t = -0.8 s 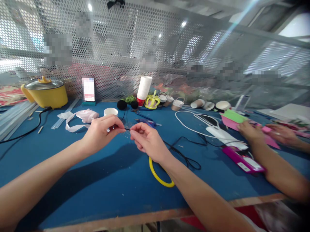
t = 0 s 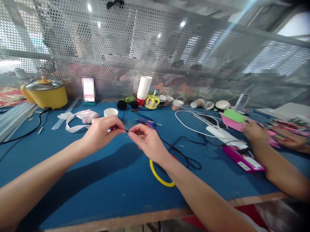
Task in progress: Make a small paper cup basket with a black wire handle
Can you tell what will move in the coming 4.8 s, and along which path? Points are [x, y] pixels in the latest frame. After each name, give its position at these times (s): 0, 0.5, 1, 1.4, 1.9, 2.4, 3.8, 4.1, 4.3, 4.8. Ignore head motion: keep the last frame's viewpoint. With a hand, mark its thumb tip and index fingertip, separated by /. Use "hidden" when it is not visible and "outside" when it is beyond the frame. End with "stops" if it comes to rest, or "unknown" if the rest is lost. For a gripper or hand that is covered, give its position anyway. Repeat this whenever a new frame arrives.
thin wire with black wrapping: [127, 131] [127, 132] [127, 132] [126, 132] [126, 132] [127, 132] [126, 140] [124, 142] [126, 137] [129, 132]
left hand: [123, 129]/[121, 131] [123, 129]/[121, 130] [123, 129]/[122, 131] [122, 129]/[122, 130] [121, 128]/[121, 130] [121, 131]/[122, 133] [122, 133]/[123, 137] [123, 135]/[123, 139] [123, 133]/[124, 136] [126, 136]/[128, 138]
right hand: [128, 132]/[130, 134] [128, 133]/[130, 137] [128, 135]/[129, 136] [128, 135]/[130, 138] [129, 136]/[130, 139] [131, 135]/[131, 138] [128, 142]/[128, 145] [128, 144]/[128, 147] [128, 139]/[130, 141] [132, 133]/[132, 137]

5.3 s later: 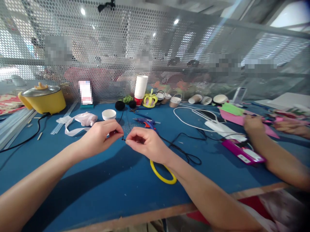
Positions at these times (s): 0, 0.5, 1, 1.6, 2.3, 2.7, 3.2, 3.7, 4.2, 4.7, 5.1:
thin wire with black wrapping: [124, 139] [127, 134] [125, 137] [123, 141] [126, 139] [126, 134] [123, 143] [127, 133] [126, 134] [125, 141] [128, 132]
left hand: [121, 133]/[121, 136] [124, 138]/[124, 141] [122, 135]/[121, 137] [121, 135]/[121, 139] [124, 137]/[124, 140] [125, 139]/[123, 143] [122, 136]/[122, 140] [126, 141]/[126, 144] [123, 138]/[122, 142] [123, 136]/[123, 140] [124, 138]/[124, 142]
right hand: [127, 141]/[128, 144] [130, 136]/[130, 139] [128, 139]/[129, 141] [128, 142]/[128, 146] [130, 141]/[130, 144] [129, 136]/[130, 139] [128, 143]/[128, 147] [131, 135]/[130, 139] [129, 137]/[129, 139] [129, 141]/[127, 146] [131, 134]/[131, 135]

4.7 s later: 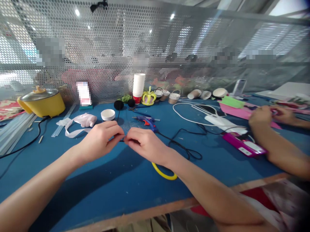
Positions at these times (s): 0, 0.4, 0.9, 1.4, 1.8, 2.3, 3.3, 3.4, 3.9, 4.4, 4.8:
thin wire with black wrapping: [124, 140] [126, 130] [122, 139] [127, 135] [122, 137] [126, 135] [125, 137] [122, 141] [126, 131] [123, 136] [126, 128]
left hand: [121, 135]/[122, 138] [123, 137]/[123, 140] [120, 134]/[119, 137] [124, 138]/[124, 142] [122, 135]/[120, 139] [123, 137]/[124, 142] [122, 135]/[123, 139] [121, 135]/[121, 138] [125, 137]/[125, 142] [122, 136]/[121, 138] [126, 131]/[125, 131]
right hand: [128, 140]/[127, 144] [130, 132]/[129, 133] [127, 140]/[127, 143] [130, 135]/[129, 139] [126, 138]/[127, 140] [130, 136]/[127, 139] [129, 138]/[128, 142] [127, 141]/[127, 145] [131, 133]/[130, 136] [125, 139]/[127, 139] [128, 131]/[129, 130]

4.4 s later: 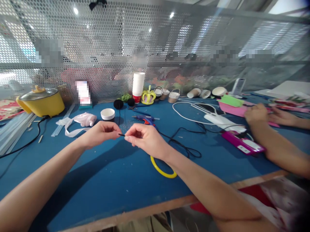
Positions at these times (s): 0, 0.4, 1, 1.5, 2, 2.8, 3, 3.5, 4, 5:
thin wire with black wrapping: [123, 135] [126, 128] [126, 131] [127, 138] [124, 139] [123, 153] [123, 156] [121, 152] [120, 152] [127, 145]
left hand: [122, 135]/[121, 137] [126, 130]/[125, 130] [126, 129]/[122, 132] [125, 130]/[121, 132] [125, 129]/[121, 131] [127, 142]/[124, 143] [128, 143]/[125, 144] [126, 140]/[124, 142] [127, 142]/[123, 144] [124, 129]/[121, 131]
right hand: [125, 138]/[127, 138] [128, 130]/[129, 129] [124, 133]/[127, 128] [122, 136]/[125, 139] [120, 136]/[122, 136] [127, 133]/[125, 136] [125, 136]/[128, 139] [125, 132]/[124, 136] [124, 132]/[130, 141] [122, 135]/[123, 138]

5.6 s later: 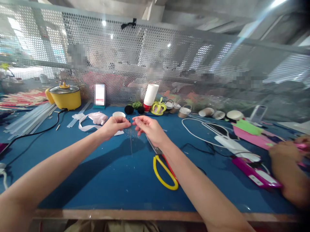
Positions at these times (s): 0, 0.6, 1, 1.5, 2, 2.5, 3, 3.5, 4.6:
thin wire with black wrapping: [131, 137] [129, 148] [129, 151] [130, 149] [132, 143] [132, 144] [129, 143] [132, 145] [133, 144]
left hand: [132, 125]/[129, 127] [134, 135]/[129, 136] [134, 136]/[129, 138] [133, 135]/[128, 136] [130, 128]/[127, 129] [130, 128]/[128, 129] stops
right hand: [133, 121]/[132, 122] [134, 122]/[130, 129] [130, 126]/[131, 132] [133, 124]/[132, 131] [127, 132]/[129, 134] [127, 133]/[129, 134] [127, 134]/[128, 135] [127, 133]/[130, 134] [128, 132]/[131, 134]

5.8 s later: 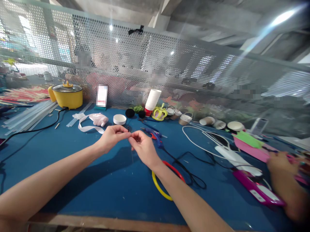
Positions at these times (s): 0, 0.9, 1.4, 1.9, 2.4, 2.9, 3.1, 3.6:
thin wire with black wrapping: [132, 150] [132, 149] [133, 150] [133, 150] [131, 150] [132, 150] [131, 150] [127, 159]
left hand: [132, 134]/[128, 135] [131, 132]/[128, 133] [132, 133]/[128, 134] [131, 132]/[128, 134] [132, 134]/[129, 136] [132, 133]/[130, 132] [132, 132]/[128, 134] [135, 149]/[130, 148]

